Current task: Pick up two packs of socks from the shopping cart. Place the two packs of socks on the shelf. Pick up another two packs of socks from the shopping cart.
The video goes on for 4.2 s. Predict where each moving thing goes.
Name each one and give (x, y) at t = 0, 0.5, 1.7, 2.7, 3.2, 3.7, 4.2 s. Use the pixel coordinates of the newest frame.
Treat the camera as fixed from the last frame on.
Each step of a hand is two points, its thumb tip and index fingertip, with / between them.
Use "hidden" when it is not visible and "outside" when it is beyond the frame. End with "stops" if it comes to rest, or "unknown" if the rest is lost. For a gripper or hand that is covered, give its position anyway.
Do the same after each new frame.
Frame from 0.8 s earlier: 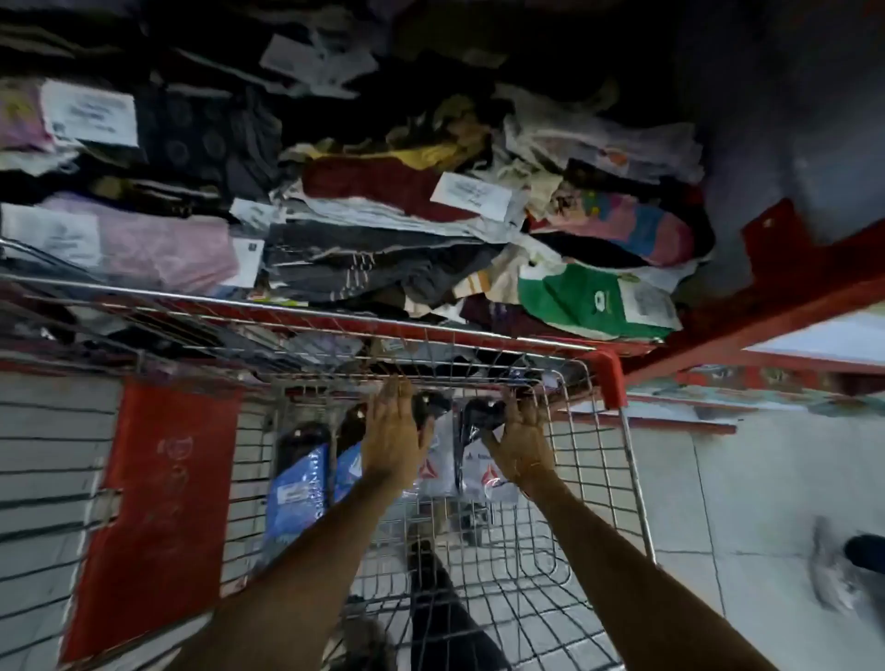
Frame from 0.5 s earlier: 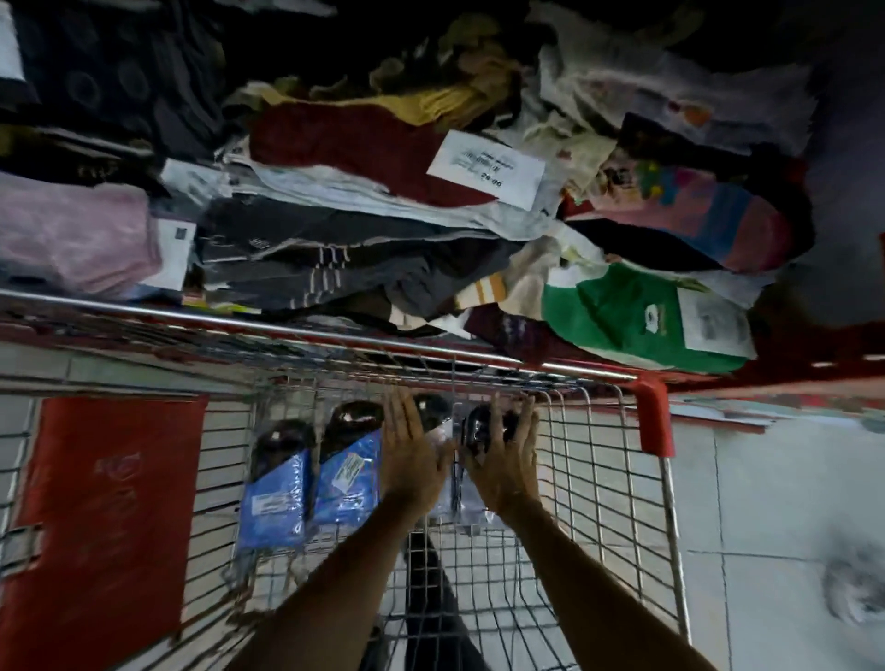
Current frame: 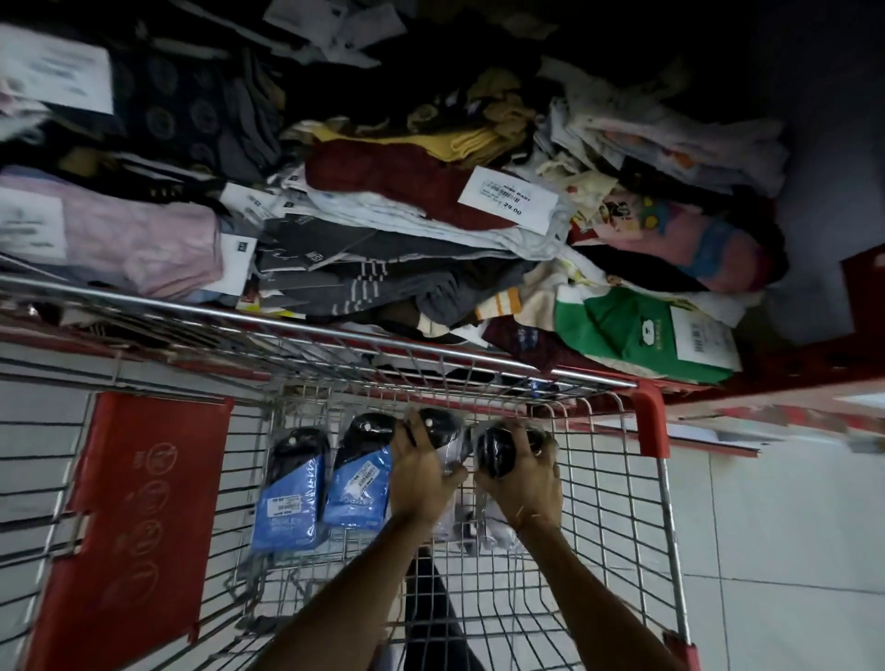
grey and black Reebok sock pack: (442, 468) (402, 433) hidden hidden hidden hidden hidden
grey and black Reebok sock pack: (498, 477) (537, 475) hidden hidden hidden hidden hidden
left hand: (469, 466)/(408, 404) (436, 454)/(322, 331) unknown
right hand: (474, 473)/(507, 422) (504, 480)/(576, 383) unknown

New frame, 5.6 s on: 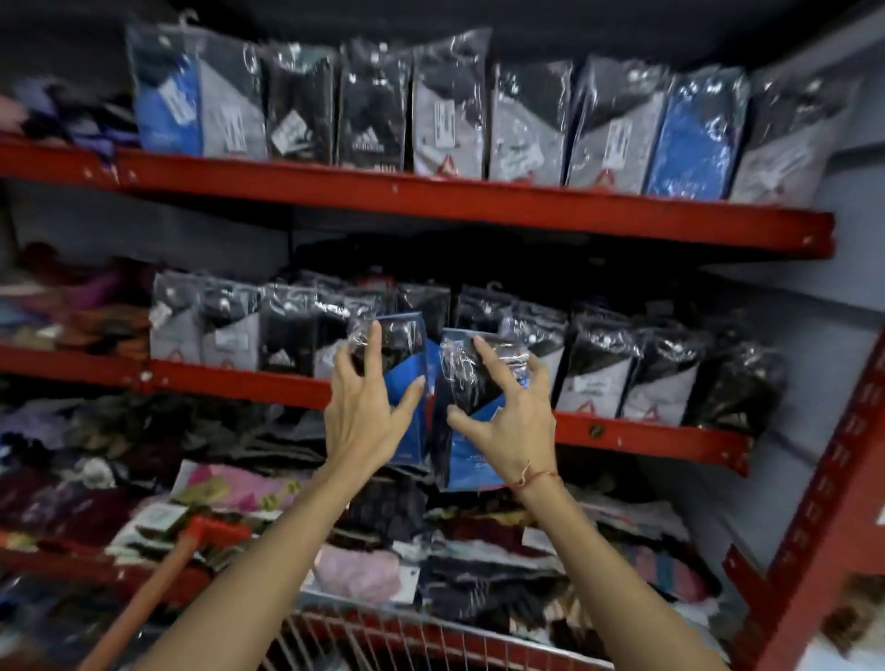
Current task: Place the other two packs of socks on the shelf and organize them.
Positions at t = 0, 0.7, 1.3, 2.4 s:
blue and black Jockey sock pack: (396, 387) (406, 325) (410, 342) (410, 342)
blue and black Jockey sock pack: (478, 410) (467, 337) (456, 349) (467, 351)
left hand: (422, 375)/(372, 319) (433, 335)/(397, 294) (439, 339)/(420, 282) (488, 384)/(478, 310)
right hand: (450, 405)/(480, 333) (442, 349)/(466, 303) (446, 345)/(468, 295) (520, 400)/(542, 327)

